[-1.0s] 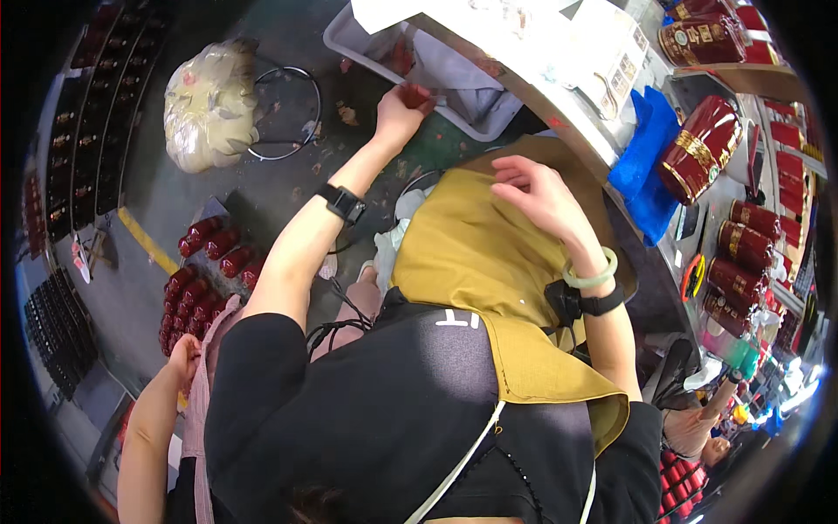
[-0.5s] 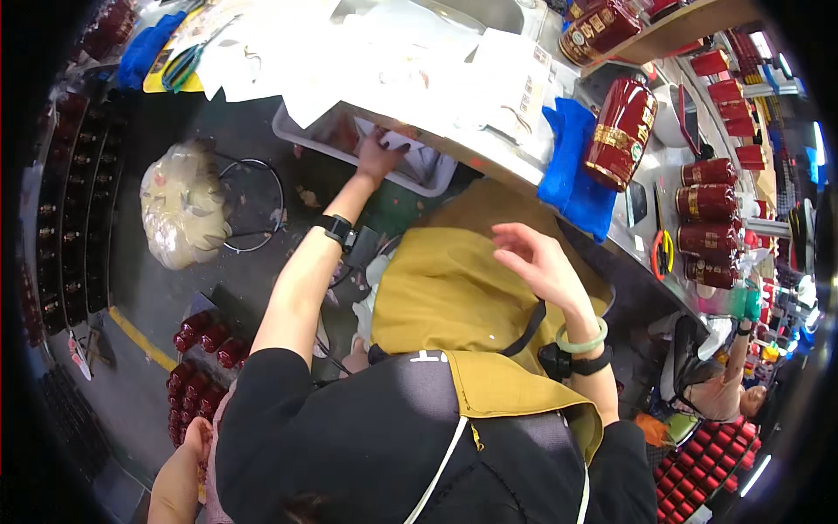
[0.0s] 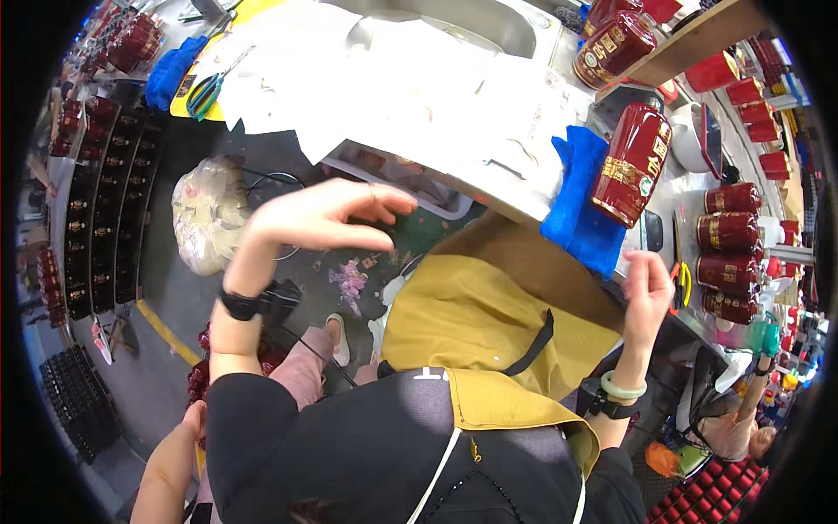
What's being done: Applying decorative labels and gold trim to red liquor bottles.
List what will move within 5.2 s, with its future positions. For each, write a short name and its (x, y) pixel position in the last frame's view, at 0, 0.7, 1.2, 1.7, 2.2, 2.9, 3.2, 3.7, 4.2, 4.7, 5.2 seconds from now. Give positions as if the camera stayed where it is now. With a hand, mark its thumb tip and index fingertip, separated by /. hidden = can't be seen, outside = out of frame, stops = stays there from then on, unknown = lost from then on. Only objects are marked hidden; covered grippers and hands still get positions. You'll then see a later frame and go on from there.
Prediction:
wet white backing sheet: hidden (425, 67) (407, 77) (369, 20) (405, 23) (411, 39) stops
small gold decal film: hidden (392, 133) (392, 133) (392, 133) (392, 133) (394, 98) (361, 61) hidden hidden hidden hidden
left hand: (387, 238)/(407, 201) (398, 48)/(387, 33) (386, 48)/(379, 39) outside outside (410, 65)/(424, 50) (375, 33)/(388, 16) (336, 74)/(344, 34) (380, 255)/(384, 241) (404, 248)/(403, 230) (474, 236)/(474, 214)
right hand: (628, 257)/(619, 258) (642, 247)/(634, 251) (643, 252)/(635, 263) (638, 255)/(634, 258) (637, 253)/(635, 253) (641, 241)/(633, 251) (640, 237)/(631, 242) (641, 228)/(633, 233) (649, 224)/(641, 227) (660, 223)/(655, 228) (663, 232)/(658, 237)

